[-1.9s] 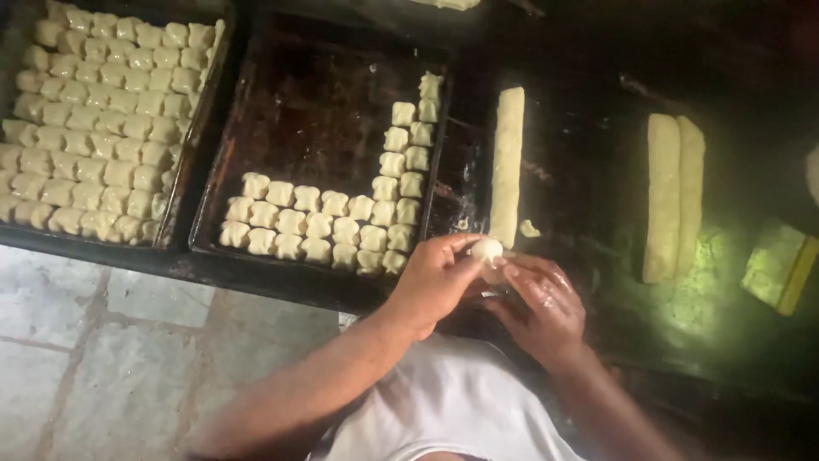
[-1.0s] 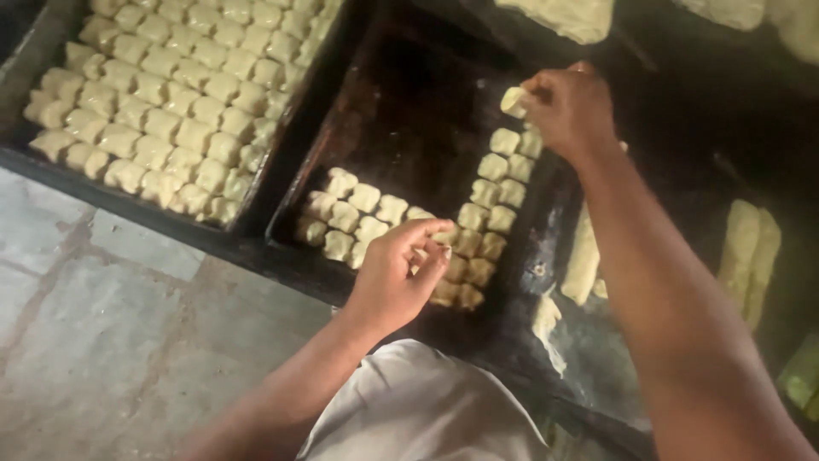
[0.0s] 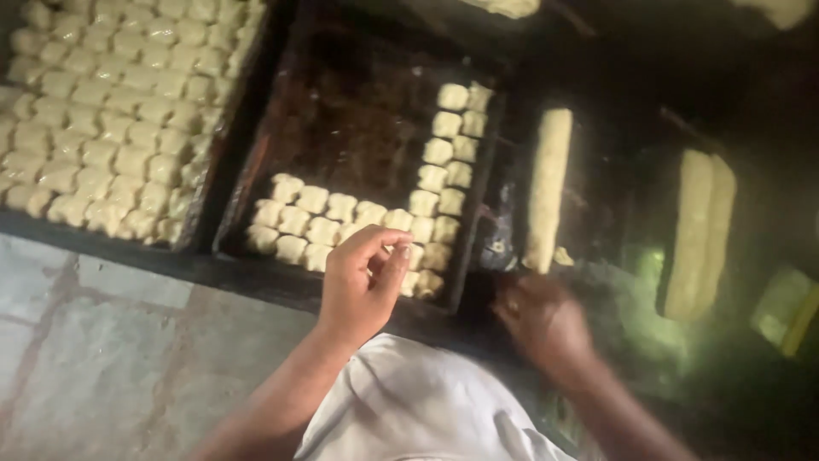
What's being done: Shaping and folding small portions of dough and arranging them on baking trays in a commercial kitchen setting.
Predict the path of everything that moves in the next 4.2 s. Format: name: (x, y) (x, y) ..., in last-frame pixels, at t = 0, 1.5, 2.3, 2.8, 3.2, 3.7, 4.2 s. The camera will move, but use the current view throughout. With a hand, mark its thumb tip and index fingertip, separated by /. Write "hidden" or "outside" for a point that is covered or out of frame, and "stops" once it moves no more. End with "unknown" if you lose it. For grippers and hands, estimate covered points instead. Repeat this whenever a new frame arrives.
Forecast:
long dough strip: (548, 190) (548, 190) (764, 371) (754, 369) (745, 361) (715, 345) (683, 332)
ragged dough scrap: (512, 305) (579, 187) stops
left hand: (407, 249)/(409, 244) (455, 275)/(454, 265) (640, 331)/(651, 293) (680, 362)/(673, 338) (649, 346)/(643, 325) (601, 327)/(593, 304) (560, 317)/(555, 297)
right hand: (500, 309)/(511, 301) (559, 109)/(572, 84) outside (782, 379)/(792, 359) (705, 365)/(721, 341) (634, 348)/(643, 329) (565, 343)/(572, 319)

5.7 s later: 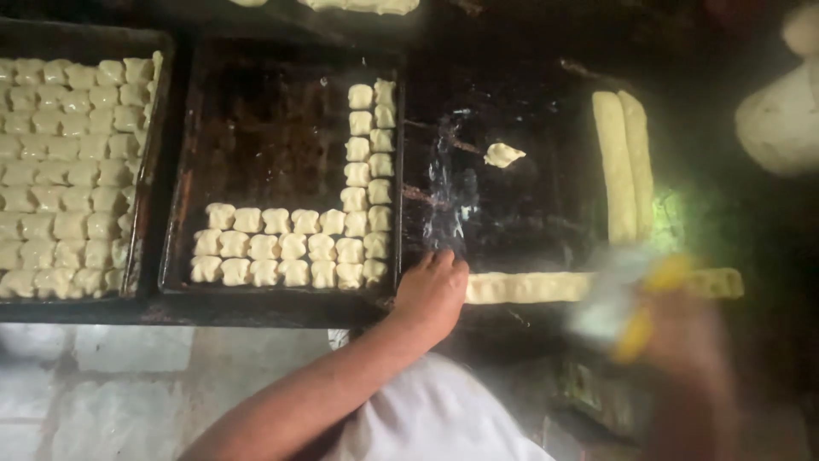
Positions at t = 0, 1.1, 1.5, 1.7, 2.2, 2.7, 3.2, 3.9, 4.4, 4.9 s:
yellow-handled dough scraper: (624, 301) (626, 282) (695, 271) (773, 270) (722, 202) (729, 212) stops
small dough piece: hidden (473, 284) (483, 283) (486, 283) (477, 281) (501, 273) (467, 274) (490, 265) (486, 263) (451, 252)
left hand: (453, 288)/(456, 281) (456, 281)/(455, 281) (474, 271)/(471, 270) (476, 276)/(473, 264) (467, 282)/(472, 263) (484, 281)/(477, 249) (471, 283)/(480, 272) (486, 277)/(486, 277) (482, 274)/(496, 261) (457, 265)/(457, 238)
right hand: (573, 300)/(587, 277) (642, 282)/(658, 266) (710, 267)/(717, 258) (749, 261)/(746, 254) (743, 179)/(785, 168) (516, 283)/(511, 269) (483, 264)/(477, 254) (500, 252)/(493, 246) (496, 270)/(505, 258) (508, 170)/(512, 153)

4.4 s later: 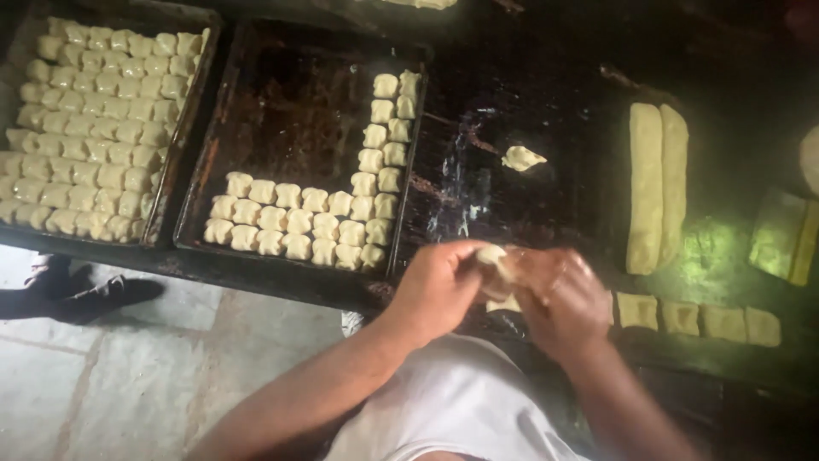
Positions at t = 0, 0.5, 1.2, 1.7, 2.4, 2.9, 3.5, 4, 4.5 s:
ragged dough scrap: (522, 159) (521, 159) (503, 245) (491, 218) stops
small dough piece: (494, 260) (460, 245) (497, 213) (498, 236) (463, 269) (443, 235) (331, 179) (335, 180) (340, 182)
small dough piece: (502, 303) (502, 303) (502, 303) (502, 303) (502, 303) (502, 303) (502, 303) (502, 303) (470, 276)
left hand: (487, 270)/(505, 259) (465, 259)/(469, 233) (503, 219)/(503, 200) (503, 242)/(508, 228) (421, 231)/(422, 198) (309, 221)/(310, 201) (342, 177)/(344, 168) (348, 171)/(349, 175) (473, 284)/(469, 282)
right hand: (504, 268)/(513, 256) (535, 170)/(541, 153) (515, 281)/(510, 268) (522, 266)/(513, 255) (471, 261)/(475, 254) (459, 251)/(461, 220) (430, 209)/(427, 193) (558, 267)/(559, 258) (503, 249)/(508, 237)

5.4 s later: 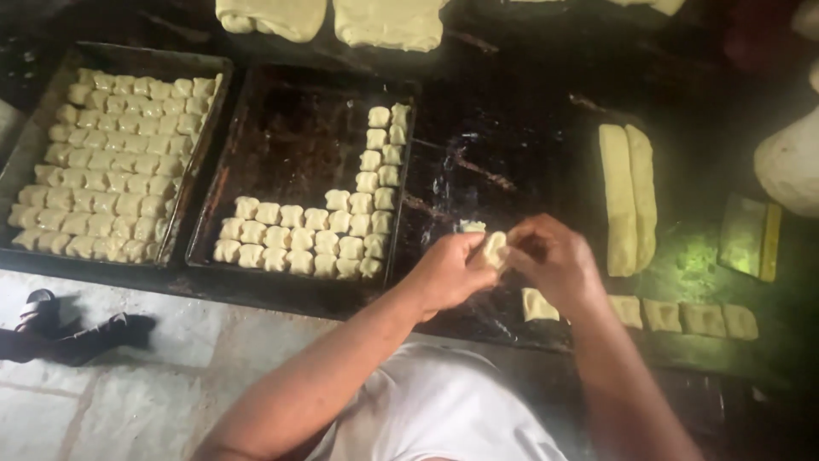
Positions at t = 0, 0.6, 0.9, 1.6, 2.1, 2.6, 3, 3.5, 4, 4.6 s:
small dough piece: (494, 251) (483, 271) (476, 270) (496, 268) (452, 263) (481, 265) (476, 267) (462, 264) (465, 267) (351, 173)
left hand: (496, 275)/(500, 264) (478, 269)/(474, 271) (476, 265)/(492, 262) (489, 284)/(472, 284) (469, 279)/(448, 267) (476, 274)/(469, 227) (469, 257)/(483, 249) (455, 264)/(433, 209) (339, 230)/(338, 207) (325, 184)/(320, 166)
right hand: (511, 248)/(512, 232) (507, 268)/(512, 238) (481, 299)/(490, 276) (503, 274)/(501, 265) (563, 252)/(558, 256) (489, 267)/(493, 254) (481, 286)/(486, 257) (471, 263)/(474, 232) (456, 277)/(456, 256) (375, 182)/(375, 168)

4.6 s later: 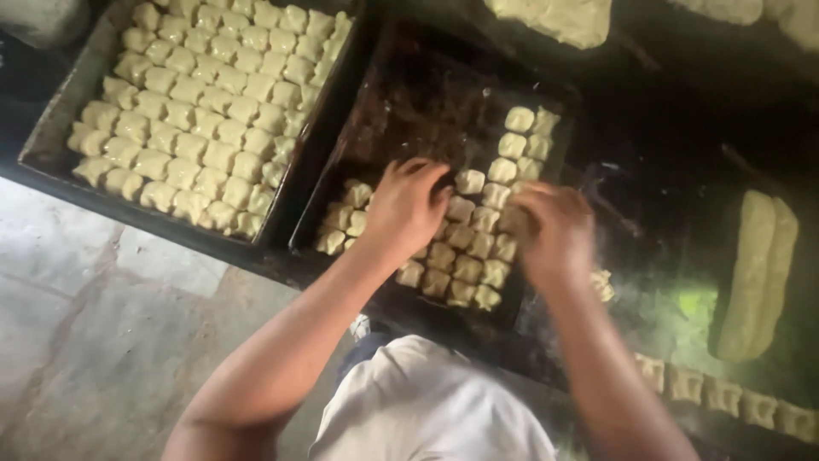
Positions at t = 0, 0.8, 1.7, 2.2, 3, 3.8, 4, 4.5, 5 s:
small dough piece: (645, 383) (645, 383) (591, 268) (601, 321) (619, 323) (573, 322) (544, 310) (542, 274) (468, 150)
left hand: (445, 190)/(445, 169) (458, 164)/(459, 167) (586, 272)/(585, 259) (601, 320)/(604, 322) (624, 343)/(618, 310) (576, 314)/(577, 261) (541, 271)/(540, 227) (425, 226)/(430, 207) (421, 174)/(423, 156)
right hand: (511, 209)/(517, 195) (688, 339)/(684, 326) (577, 332)/(574, 320) (610, 312)/(626, 307) (628, 310)/(632, 302) (600, 328)/(605, 288) (570, 307)/(566, 290) (546, 286)/(552, 252) (512, 167)/(510, 153)

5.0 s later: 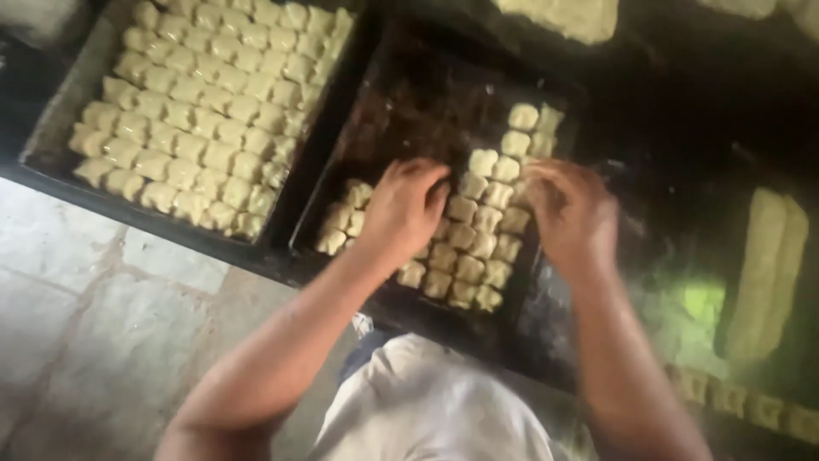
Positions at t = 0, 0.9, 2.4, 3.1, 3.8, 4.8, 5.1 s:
small dough piece: hidden (665, 374) (567, 311) (605, 320) (583, 309) (542, 218) (478, 123)
left hand: (438, 187)/(440, 168) (469, 143)/(482, 122) (583, 327)/(567, 325) (627, 345)/(611, 341) (588, 325)/(590, 318) (402, 228)/(406, 204) (412, 193)/(413, 172)
right hand: (530, 181)/(529, 167) (713, 368)/(711, 351) (585, 310)/(595, 299) (639, 335)/(627, 317) (633, 333)/(641, 307) (548, 232)/(554, 205) (481, 128)/(485, 113)

